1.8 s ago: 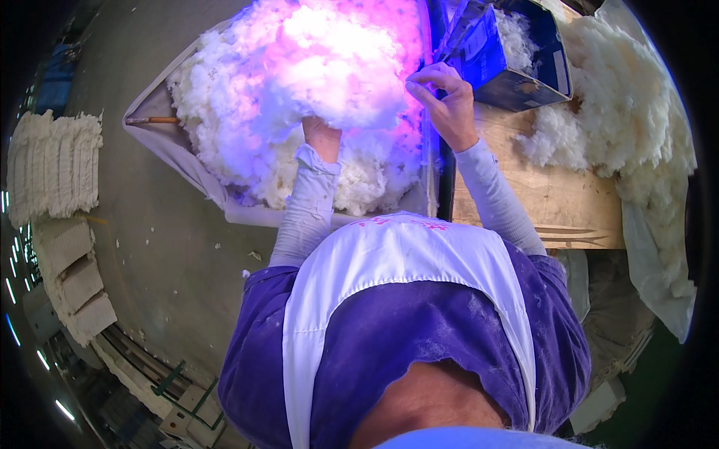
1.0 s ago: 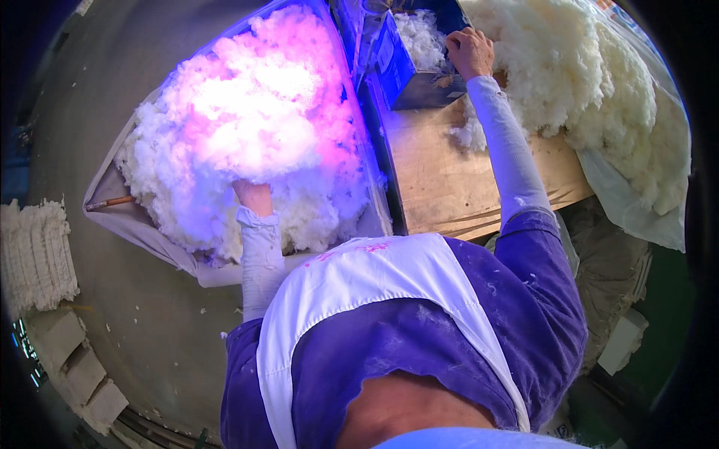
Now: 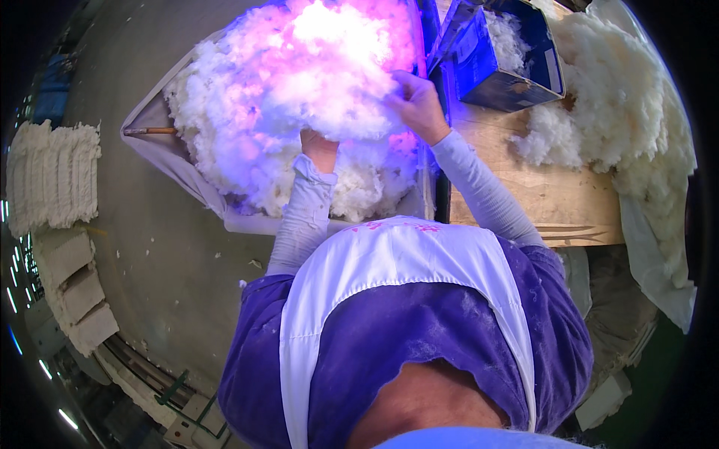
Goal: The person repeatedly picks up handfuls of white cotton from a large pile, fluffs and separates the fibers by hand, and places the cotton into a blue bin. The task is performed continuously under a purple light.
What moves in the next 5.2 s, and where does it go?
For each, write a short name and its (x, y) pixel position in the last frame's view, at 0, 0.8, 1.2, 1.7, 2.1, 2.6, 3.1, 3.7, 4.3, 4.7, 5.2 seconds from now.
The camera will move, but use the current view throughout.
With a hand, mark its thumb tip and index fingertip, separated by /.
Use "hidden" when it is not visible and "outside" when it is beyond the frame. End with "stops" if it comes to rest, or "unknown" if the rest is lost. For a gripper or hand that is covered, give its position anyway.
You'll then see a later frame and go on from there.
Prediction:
large white cotton clump: (329, 84) (348, 93) (336, 93) (344, 107) (350, 94) (347, 91) (341, 90) (339, 85) (338, 81) (328, 87) (329, 86)
right hand: (383, 94)/(387, 74) (418, 75)/(413, 61) (399, 94)/(397, 82) (397, 97)/(389, 82) (408, 80)/(403, 75) (416, 70)/(411, 62) (388, 93)/(380, 79) (387, 94)/(390, 86) (418, 80)/(419, 76) (522, 46)/(522, 42) (522, 42)/(521, 36)

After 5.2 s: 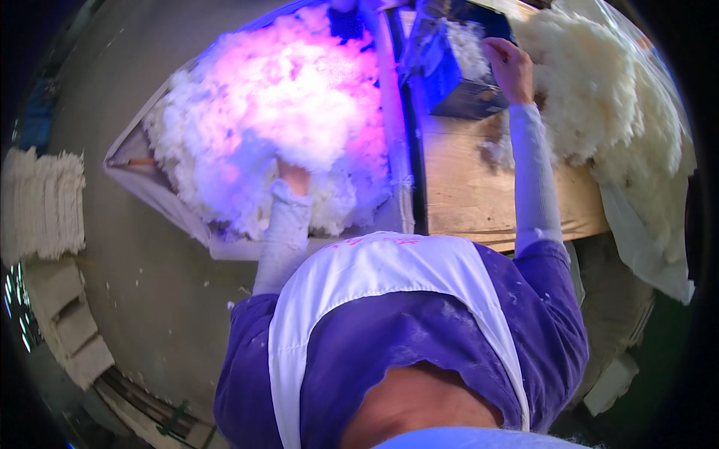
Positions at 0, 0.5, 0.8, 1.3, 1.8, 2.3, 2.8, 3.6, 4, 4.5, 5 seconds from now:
large white cotton clump: (298, 112) (315, 122) (323, 124) (328, 119) (342, 110) (348, 117) (360, 119) (347, 144) (353, 130) (354, 117) (358, 124)
left hand: (281, 143)/(290, 127) (301, 138)/(309, 120) (302, 144)/(308, 125) (307, 149)/(309, 128) (306, 138)/(304, 117) (339, 139)/(332, 117) (312, 143)/(307, 123) (300, 133)/(300, 121) (293, 130)/(287, 114) (262, 114)/(293, 106) (255, 116)/(300, 100)
right hand: (484, 48)/(483, 42) (356, 113)/(357, 90) (383, 92)/(382, 86) (375, 104)/(373, 84) (389, 107)/(389, 95) (379, 115)/(374, 101) (416, 99)/(410, 81) (376, 136)/(373, 108) (406, 113)/(403, 101) (407, 105)/(395, 95) (402, 119)/(394, 104)

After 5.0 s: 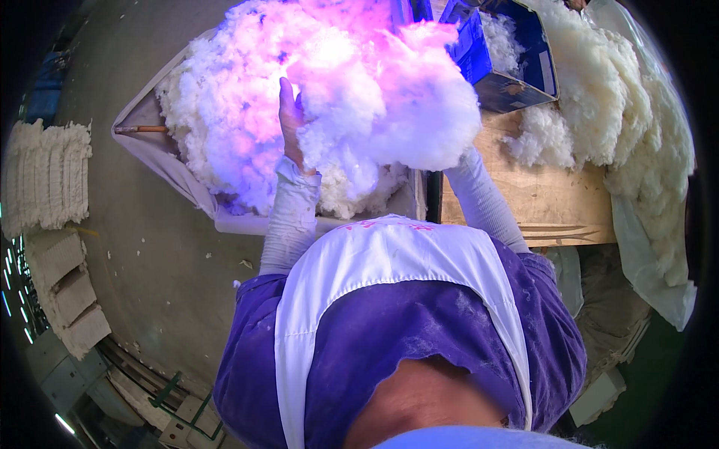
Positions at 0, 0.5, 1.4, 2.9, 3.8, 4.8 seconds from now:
large white cotton clump: (388, 101) (381, 126) (343, 82) (327, 95) (296, 116) (277, 127)
left hand: (281, 82)/(330, 70) (350, 96)/(376, 100) (320, 98)/(330, 78) (285, 115)/(300, 104) (254, 130)/(265, 113) (244, 132)/(247, 118)
right hand: (431, 102)/(424, 86) (401, 102)/(391, 88) (377, 96)/(383, 79) (484, 52)/(490, 49) (486, 29)/(491, 28) (539, 63)/(530, 54)

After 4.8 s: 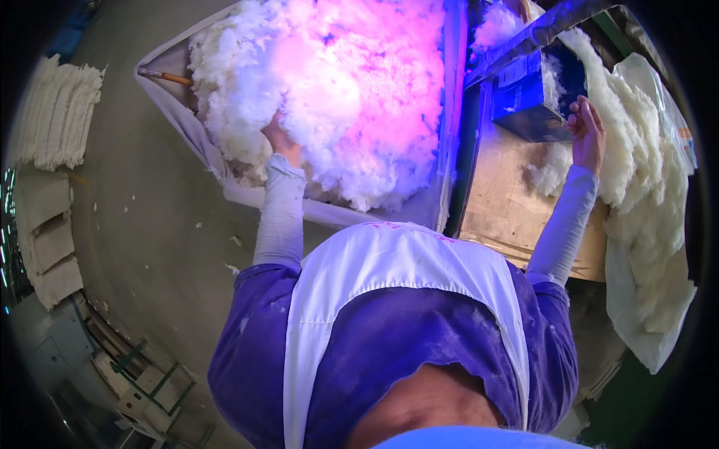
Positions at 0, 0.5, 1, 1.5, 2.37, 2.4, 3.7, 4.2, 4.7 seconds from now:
small white cotton clump: (550, 171) (550, 171) (550, 171) (550, 171) (550, 180) (546, 178) (433, 55) (427, 59) (430, 94)
left hand: (279, 101)/(285, 87) (276, 126)/(272, 126) (364, 160)/(359, 155) (370, 157)/(364, 150) (462, 144)/(457, 133) (469, 143)/(465, 132) (395, 64)/(399, 59) (380, 72)/(389, 63) (401, 71)/(406, 72)
right hand: (584, 106)/(577, 95) (578, 151)/(573, 142) (592, 184)/(589, 176) (578, 183)/(581, 179) (552, 180)/(547, 168) (547, 176)/(542, 164) (447, 58)/(448, 51) (461, 60)/(469, 41) (428, 76)/(432, 64)

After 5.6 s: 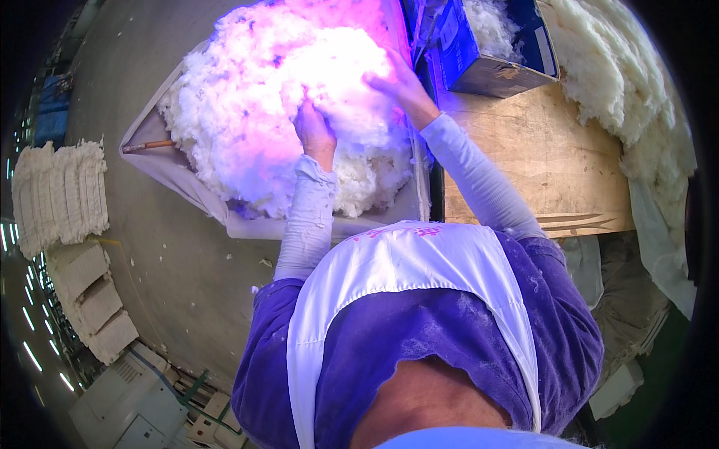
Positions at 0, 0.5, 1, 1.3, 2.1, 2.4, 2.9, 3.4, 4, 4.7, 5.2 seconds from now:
small white cotton clump: (343, 84) (356, 102) (357, 113) (348, 110) (342, 105) (335, 101) (345, 100) (358, 99) (365, 70) (356, 71) (368, 77)
left hand: (306, 91)/(311, 84) (331, 92)/(334, 89) (339, 101)/(348, 93) (328, 111)/(331, 95) (307, 96)/(310, 84) (311, 101)/(309, 89) (322, 97)/(325, 83) (314, 110)/(318, 92) (348, 97)/(350, 86) (344, 92)/(350, 92) (308, 88)/(314, 82)
right hand: (372, 70)/(383, 46) (380, 67)/(370, 65) (378, 78)/(371, 93) (396, 65)/(392, 64) (417, 68)/(418, 61) (517, 32)/(523, 22) (400, 68)/(402, 50) (404, 62)/(401, 62) (384, 74)/(385, 62) (374, 80)/(376, 67) (400, 75)/(395, 66)

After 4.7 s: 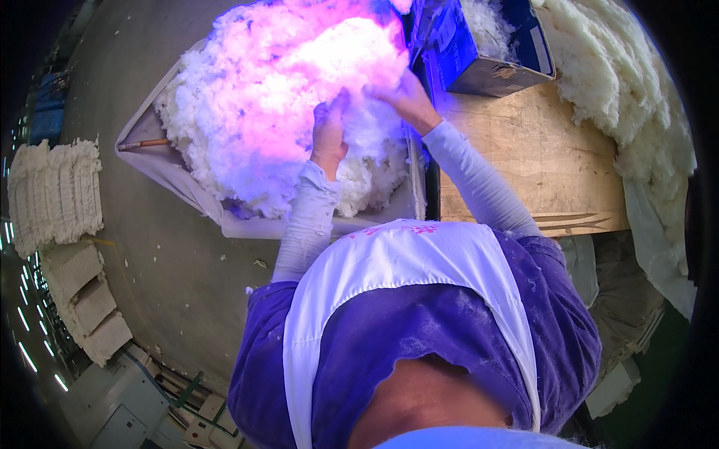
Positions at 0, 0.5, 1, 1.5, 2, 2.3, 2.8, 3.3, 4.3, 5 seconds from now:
small white cotton clump: (354, 70) (366, 75) (370, 88) (377, 84) (371, 79) (362, 76) (339, 103) (341, 98) (367, 104) (359, 100)
left hand: (342, 90)/(347, 91) (306, 86)/(313, 81) (306, 85)/(308, 92) (346, 95)/(343, 88) (328, 106)/(318, 99) (348, 104)/(341, 95) (308, 101)/(327, 88) (314, 108)/(329, 101) (344, 110)/(346, 103) (321, 106)/(335, 96)
right hand: (373, 79)/(374, 66) (398, 74)/(393, 66) (402, 79)/(395, 71) (403, 69)/(397, 61) (414, 61)/(408, 60) (381, 81)/(382, 67) (379, 138)/(361, 132) (373, 113)/(390, 62) (412, 73)/(410, 60) (398, 78)/(395, 63)

